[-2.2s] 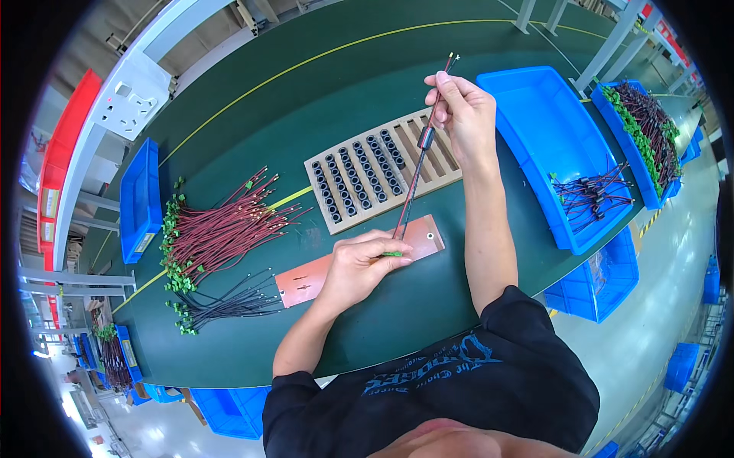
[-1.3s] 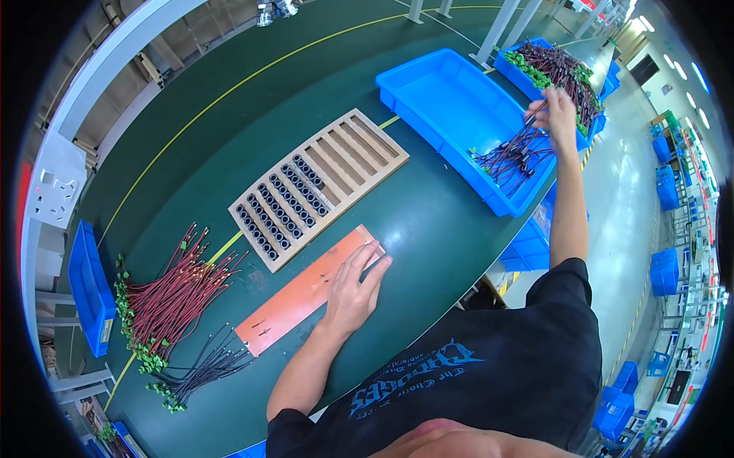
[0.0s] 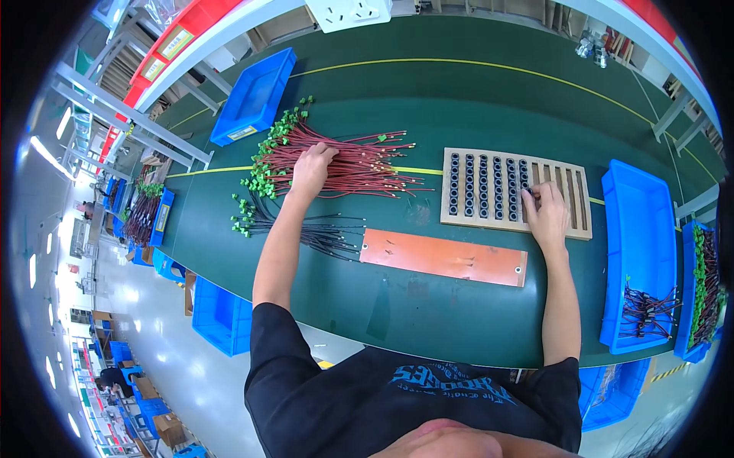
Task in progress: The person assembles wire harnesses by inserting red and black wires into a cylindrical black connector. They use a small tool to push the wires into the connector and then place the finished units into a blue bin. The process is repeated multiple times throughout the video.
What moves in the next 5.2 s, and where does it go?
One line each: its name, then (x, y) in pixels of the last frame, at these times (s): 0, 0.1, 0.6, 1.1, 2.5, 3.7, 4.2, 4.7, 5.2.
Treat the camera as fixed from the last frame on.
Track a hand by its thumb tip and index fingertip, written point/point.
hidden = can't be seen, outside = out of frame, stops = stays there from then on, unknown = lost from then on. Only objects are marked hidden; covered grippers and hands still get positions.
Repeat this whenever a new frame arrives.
black cylindrical connector: (533, 195) (535, 196) (534, 197) (533, 197) (535, 198) (475, 239) (511, 206) (473, 225) (542, 189)
red wire with green plug: hidden hidden (333, 145) (283, 152) (243, 188) (466, 248) (469, 221) (456, 226) (463, 231)
black wire with green plug: hidden hidden hidden hidden (271, 213) (377, 292) (386, 284) (392, 287) (465, 233)
left hand: (326, 161)/(334, 154) (330, 160)/(334, 156) (322, 156)/(324, 149) (266, 138)/(267, 132) (246, 189)/(246, 184) (459, 251)/(460, 255) (455, 230)/(456, 239) (462, 229)/(460, 193) (434, 242)/(438, 253)
right hand: (526, 192)/(536, 194) (528, 193)/(538, 196) (529, 192)/(538, 193) (527, 192)/(536, 193) (529, 191)/(539, 194) (487, 225)/(479, 216) (523, 199)/(509, 194) (486, 219)/(472, 208) (552, 187)/(540, 174)

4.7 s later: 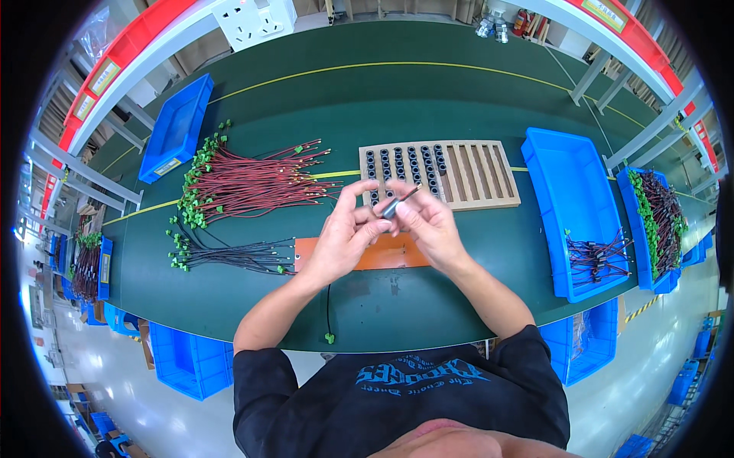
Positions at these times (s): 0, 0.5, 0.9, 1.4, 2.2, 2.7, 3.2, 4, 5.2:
black cylindrical connector: (390, 208) (457, 162) (394, 228) (396, 228) (361, 249) (362, 247) (366, 244) (364, 248) (359, 255)
red wire with green plug: (377, 216) (386, 221) (425, 210) (417, 223) (403, 248) (403, 244) (401, 240) (408, 241) (413, 240)
black wire with green plug: (329, 289) (389, 222) (437, 213) (413, 227) (399, 254) (404, 249) (400, 244) (404, 247) (384, 251)
left hand: (384, 219)/(376, 185) (361, 238)/(367, 248) (363, 260)/(367, 247) (332, 277)/(336, 256) (313, 251)/(316, 243) (313, 249)/(317, 241) (316, 251)/(319, 245) (319, 275)/(318, 261) (317, 261)/(317, 243)
right hand: (405, 203)/(389, 196) (466, 161)/(452, 151) (400, 225)/(387, 220) (405, 227)/(394, 219) (364, 249)/(353, 244) (365, 246)/(355, 242) (370, 243)/(359, 238) (367, 245)/(358, 243) (355, 257)/(348, 253)

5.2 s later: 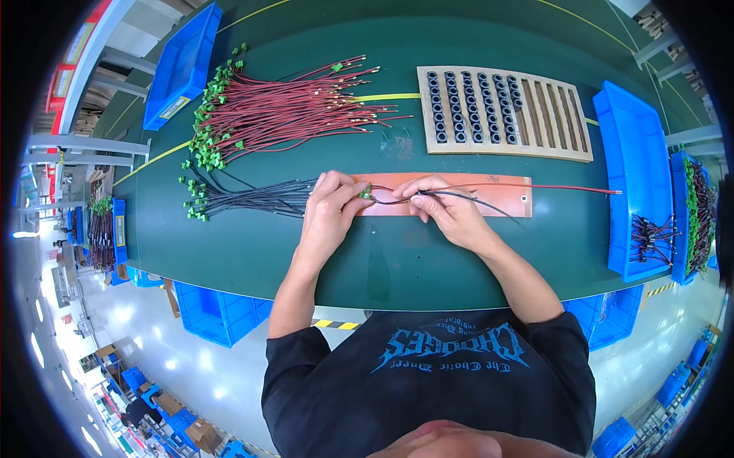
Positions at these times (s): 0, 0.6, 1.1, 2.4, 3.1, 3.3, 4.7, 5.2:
black cylindrical connector: (417, 197) hidden hidden (460, 176) (463, 178) (461, 180) (457, 183) (460, 186)
red wire with green plug: (482, 184) (359, 149) (400, 169) (452, 161) (454, 171) (455, 182) (459, 188) (462, 191)
black wire with green plug: (447, 194) (406, 190) (409, 186) (450, 163) (453, 174) (455, 185) (459, 189) (462, 192)
left hand: (364, 201)/(365, 180) (379, 187)/(398, 159) (398, 155)/(402, 139) (433, 179)/(430, 170) (438, 187)/(431, 185) (440, 192)/(438, 191) (447, 195)/(444, 194) (448, 197)/(442, 197)
right hand: (413, 199)/(404, 194) (403, 202)/(407, 191) (410, 199)/(409, 192) (464, 175)/(472, 170) (466, 175)/(473, 173) (467, 174)/(473, 173) (466, 186)/(473, 177) (468, 178)/(471, 169)

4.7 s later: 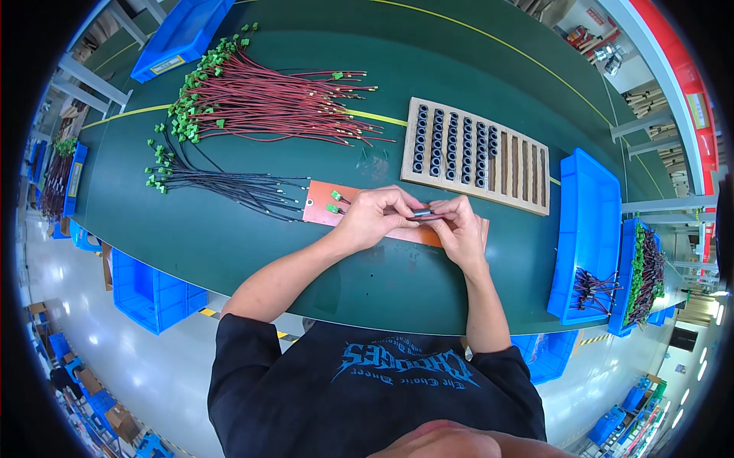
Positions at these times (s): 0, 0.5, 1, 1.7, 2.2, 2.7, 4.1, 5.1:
black cylindrical connector: (421, 213) (423, 216) (416, 211) (417, 216) hidden hidden hidden (403, 225)
red wire with green plug: (422, 218) (424, 221) (420, 213) (425, 213) (418, 231) (414, 234) (410, 240) (411, 228)
black wire with green plug: (422, 219) (424, 222) (420, 215) (421, 221) (415, 232) (411, 236) (407, 241) (408, 230)
right hand: (428, 217)/(436, 210) (432, 211)/(437, 202) (436, 215)/(430, 206) (447, 210)/(448, 198) (439, 212)/(433, 211) (438, 211)/(431, 211) (434, 211)/(428, 207) (441, 220)/(442, 221)

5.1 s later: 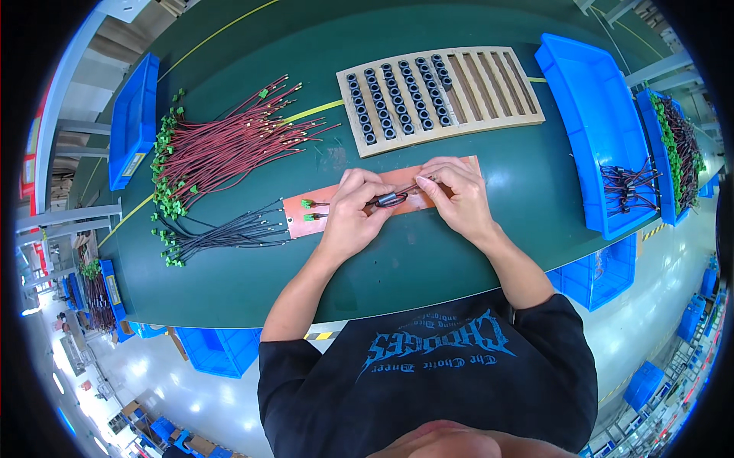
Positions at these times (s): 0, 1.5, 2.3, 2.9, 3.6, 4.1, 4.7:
black cylindrical connector: (388, 199) (388, 196) (395, 194) (402, 193) (399, 193) (405, 192) (405, 192)
left hand: (392, 205)/(391, 190) (391, 204)/(380, 202) (398, 201)/(386, 199) (407, 199)/(400, 174) (399, 201)/(392, 192) (339, 225)/(335, 198) (304, 222)/(302, 215)
right hand: (422, 179)/(425, 179) (438, 174)/(442, 173) (448, 172)/(456, 174) (454, 169)/(462, 171) (452, 168)/(459, 169) (455, 163)/(463, 165) (456, 163)/(463, 165)

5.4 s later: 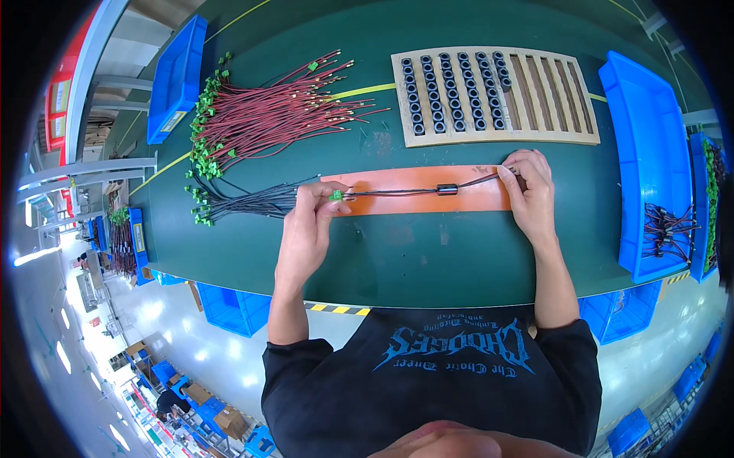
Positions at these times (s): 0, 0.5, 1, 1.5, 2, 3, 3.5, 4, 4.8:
left hand: (330, 199)/(330, 193) (330, 199)/(330, 192) (330, 191)/(334, 185) (400, 210)/(397, 182) (438, 199)/(439, 184) (491, 183)/(477, 185) (430, 197)/(429, 177) (449, 198)/(448, 180) (428, 189)/(422, 188)
right hand: (502, 169)/(510, 172) (503, 168)/(510, 171) (501, 169)/(508, 172) (503, 168)/(510, 172) (498, 170)/(507, 174) (498, 174)/(506, 177) (505, 166)/(512, 171) (509, 167)/(515, 177) (441, 195)/(450, 171)

